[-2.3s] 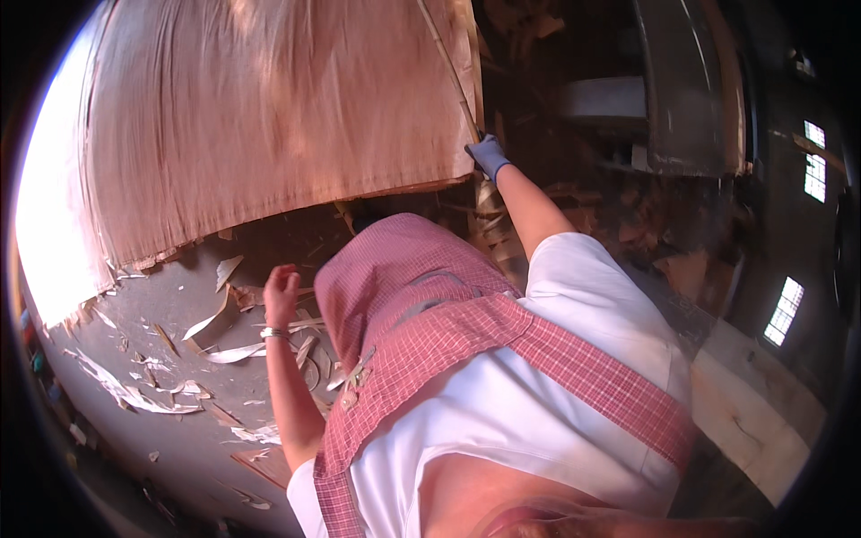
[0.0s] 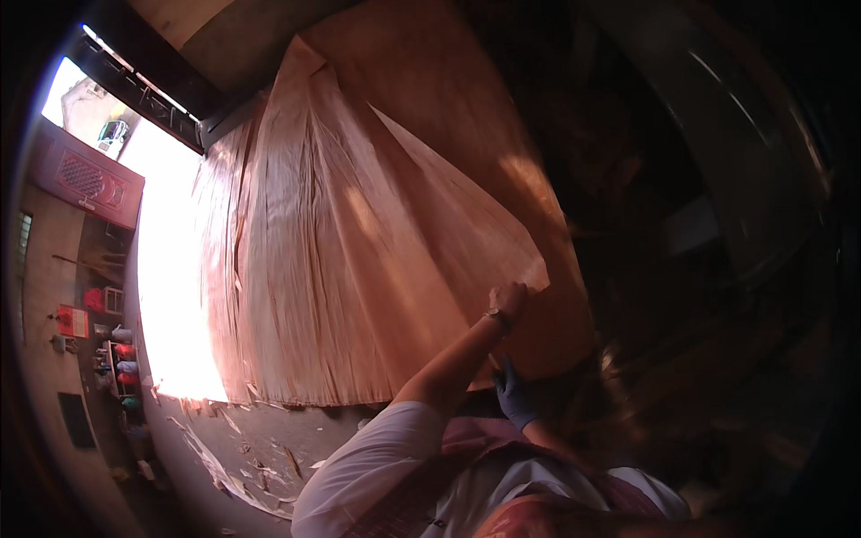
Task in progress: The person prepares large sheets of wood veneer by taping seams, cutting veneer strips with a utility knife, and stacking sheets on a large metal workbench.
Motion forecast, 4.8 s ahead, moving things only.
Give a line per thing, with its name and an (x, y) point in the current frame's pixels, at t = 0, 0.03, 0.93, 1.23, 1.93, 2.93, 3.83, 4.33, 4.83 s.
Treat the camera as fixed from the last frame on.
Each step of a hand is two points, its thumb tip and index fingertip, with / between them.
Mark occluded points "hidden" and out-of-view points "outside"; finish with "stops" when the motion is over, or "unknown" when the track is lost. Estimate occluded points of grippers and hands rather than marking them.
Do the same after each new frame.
large intact veneer sheet: (417, 222) (417, 221) (423, 222) (406, 227) (625, 183) (779, 146) (808, 141) stops
left hand: (519, 296)/(520, 298) (520, 294)/(520, 296) (538, 300)/(535, 300) (530, 314)/(527, 297) (504, 366)/(504, 377) (772, 223)/(761, 215) (801, 171)/(795, 170) (808, 173)/(804, 172) (809, 175)/(806, 176)
right hand: (496, 375)/(506, 355) (496, 373)/(505, 352) (496, 350)/(500, 345) (523, 342)/(520, 338) (760, 298)/(756, 304) (824, 228)/(822, 229) unknown

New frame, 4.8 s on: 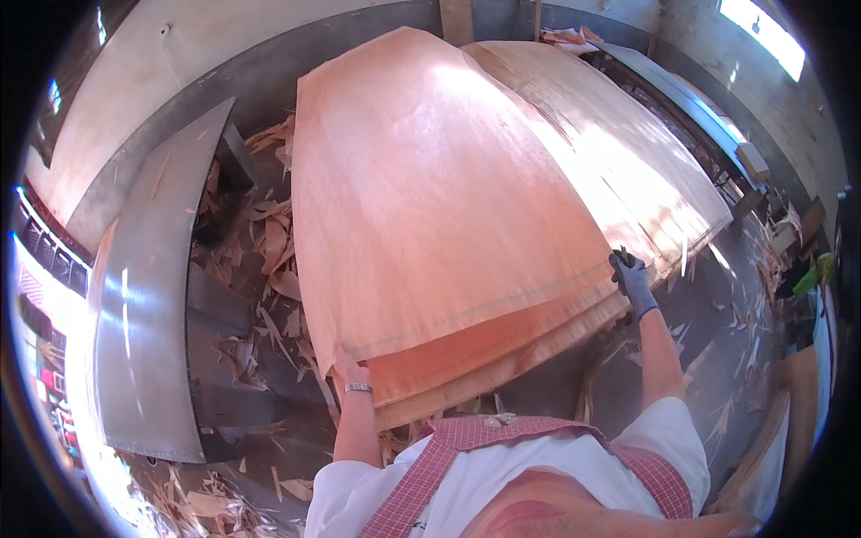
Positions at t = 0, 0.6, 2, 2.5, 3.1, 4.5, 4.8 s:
thin bamboo stick: hidden hidden hidden hidden hidden (612, 197) (594, 158)
large intact veneer sheet: (430, 202) (457, 206) (443, 275) (473, 289) (474, 276) (497, 206) (505, 200)
left hand: (333, 340)/(342, 338) (378, 362)/(382, 358) (398, 370)/(397, 375) (391, 388)/(393, 383) (379, 388)/(382, 387) (523, 321)/(500, 315) (530, 316)/(509, 311)
right hand: (612, 255)/(612, 254) (612, 269)/(612, 266) (610, 275)/(614, 267) (606, 282)/(610, 276) (605, 282)/(609, 275) (660, 267)/(666, 268) (634, 220)/(639, 229)

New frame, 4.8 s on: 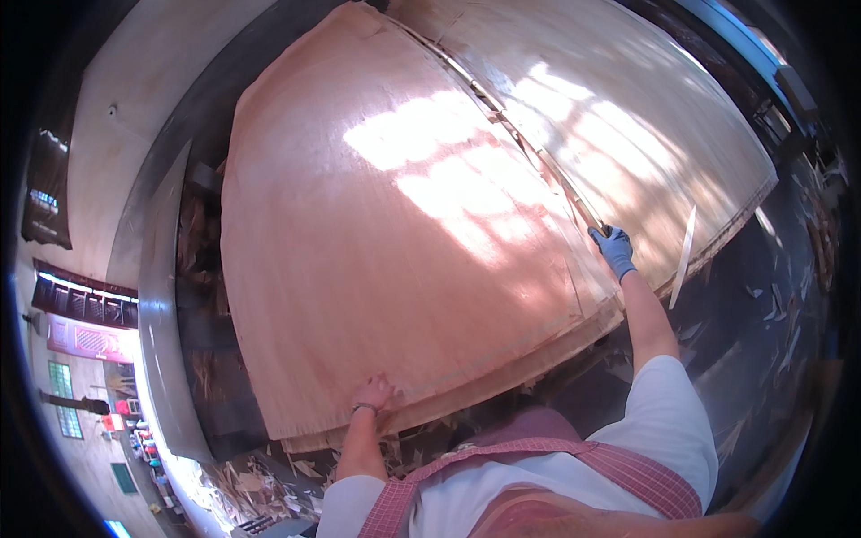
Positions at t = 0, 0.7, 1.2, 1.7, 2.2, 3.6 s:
thin bamboo stick: (518, 134) (485, 140) (551, 233) (563, 243) (562, 247) (339, 225)
large intact veneer sheet: (390, 229) (394, 253) (404, 295) (406, 305) (404, 308) (337, 241)
left hand: (397, 389)/(385, 374) (388, 397)/(379, 387) (393, 404)/(405, 408) (399, 404)/(408, 408) (394, 406)/(405, 410) (435, 395)/(420, 372)
right hand: (591, 231)/(603, 240) (514, 213)/(527, 222) (567, 293)/(586, 276) (571, 296)/(584, 291) (568, 298)/(583, 292) (428, 323)/(434, 335)

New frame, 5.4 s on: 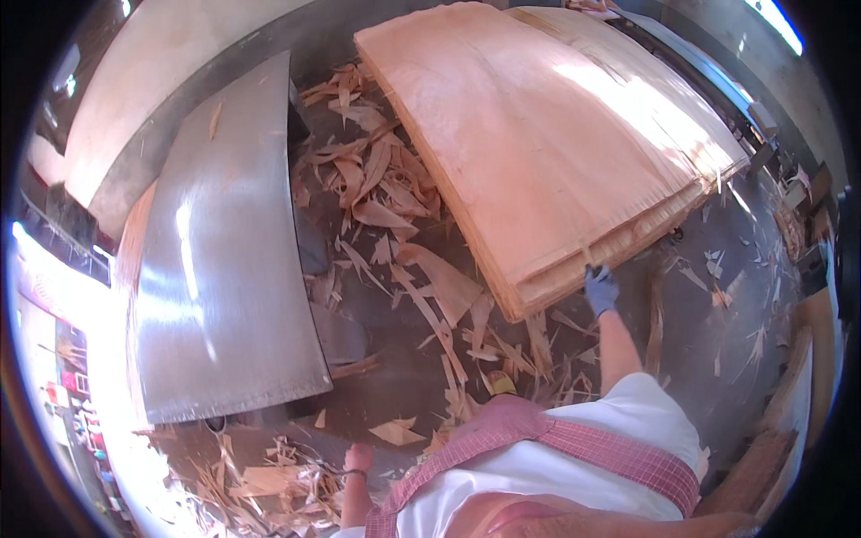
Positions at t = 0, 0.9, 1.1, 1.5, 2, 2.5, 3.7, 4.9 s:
thin bamboo stick: (541, 168) (516, 136) (463, 134) (192, 224) (113, 334) (129, 356) (128, 364) (128, 353)
torn pale veneer sheet: hidden hidden hidden (112, 350) (112, 350) (112, 350) (126, 378) (124, 360)
left hand: (373, 448)/(363, 444) (387, 460)/(380, 458) (359, 473)/(355, 472) (249, 466)/(257, 471) (252, 517)/(255, 519) (166, 474)/(169, 474) (131, 411)/(131, 412) (129, 408)/(128, 406)
right hand: (588, 267)/(600, 271) (552, 229)/(556, 238) (484, 236)/(483, 254) (245, 292)/(251, 303) (137, 360)/(141, 366) (152, 391)/(154, 396) (137, 403)/(141, 407) (139, 406)/(141, 409)

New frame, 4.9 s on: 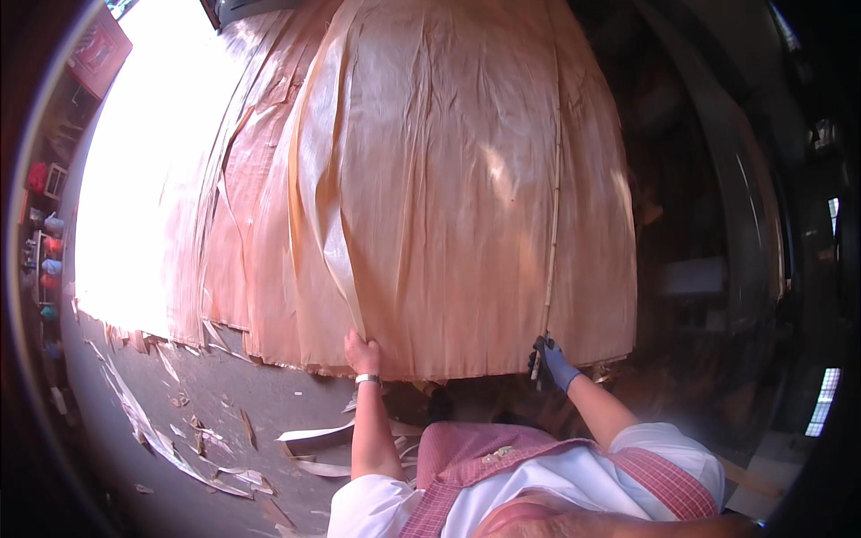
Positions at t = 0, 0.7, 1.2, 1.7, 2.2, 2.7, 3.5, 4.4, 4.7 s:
thin bamboo stick: (556, 195) (561, 208) (559, 220) (563, 230) (573, 238) (528, 212) hidden (587, 322) (591, 279)
torn pale veneer sheet: (464, 188) (465, 252) (465, 263) (471, 268) (475, 273) (553, 213) (599, 199) (559, 209) (552, 210)
left hand: (365, 335)/(354, 325) (355, 327)/(337, 331) (342, 333)/(329, 325) (351, 326)/(335, 325) (348, 317)/(336, 325) (542, 265)/(537, 249) (634, 271)/(632, 258) (535, 289)/(511, 270) (512, 286)/(496, 281)
right hand: (536, 337)/(536, 343) (548, 339)/(547, 348) (548, 341)/(547, 349) (549, 342)/(549, 349) (565, 345)/(563, 348) (544, 350)/(545, 356) (590, 344)/(590, 347) (596, 350)/(592, 352) (612, 333)/(603, 344)

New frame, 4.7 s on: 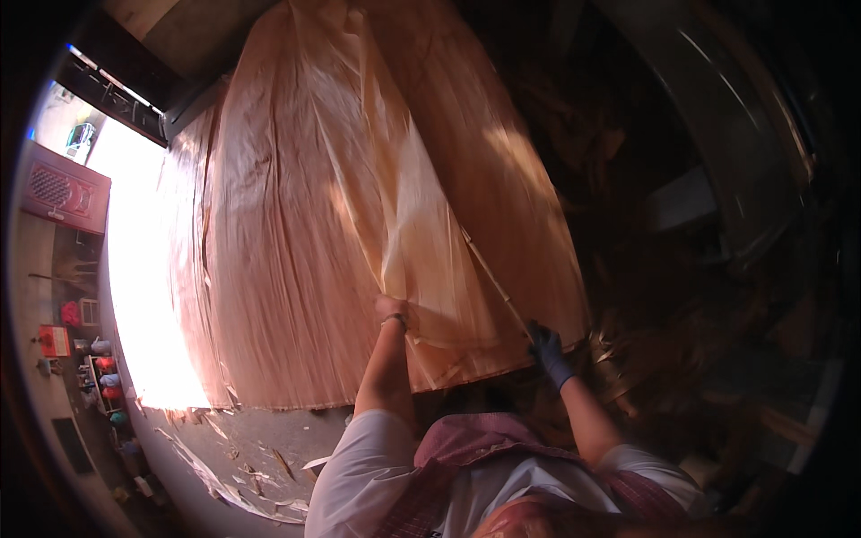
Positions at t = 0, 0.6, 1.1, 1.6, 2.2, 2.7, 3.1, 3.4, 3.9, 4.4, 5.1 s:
thin bamboo stick: (484, 266) hidden hidden (622, 268) (609, 264) hidden hidden hidden hidden hidden hidden
torn pale veneer sheet: (410, 208) (423, 154) (494, 133) (526, 154) (530, 144) (619, 119) (722, 92) (764, 102) (735, 90) (666, 89) (598, 14)
left hand: (405, 298)/(391, 298) (483, 247)/(476, 244) (553, 241)/(549, 231) (540, 244)/(529, 242) (568, 224)/(564, 219) (660, 156)/(658, 146) (735, 110)/(733, 103) (776, 117)/(775, 111) (781, 126)/(778, 115) (713, 93)/(710, 99) (490, 7)/(508, 20)
right hand: (531, 324)/(529, 337) (539, 314)/(538, 326) (614, 306)/(609, 309) (632, 288)/(632, 290) (623, 292)/(623, 297) (664, 274)/(661, 266) (753, 226)/(748, 234) (782, 225)/(777, 234) (773, 242)/(773, 233) (806, 226)/(811, 219) (567, 31)/(559, 19)

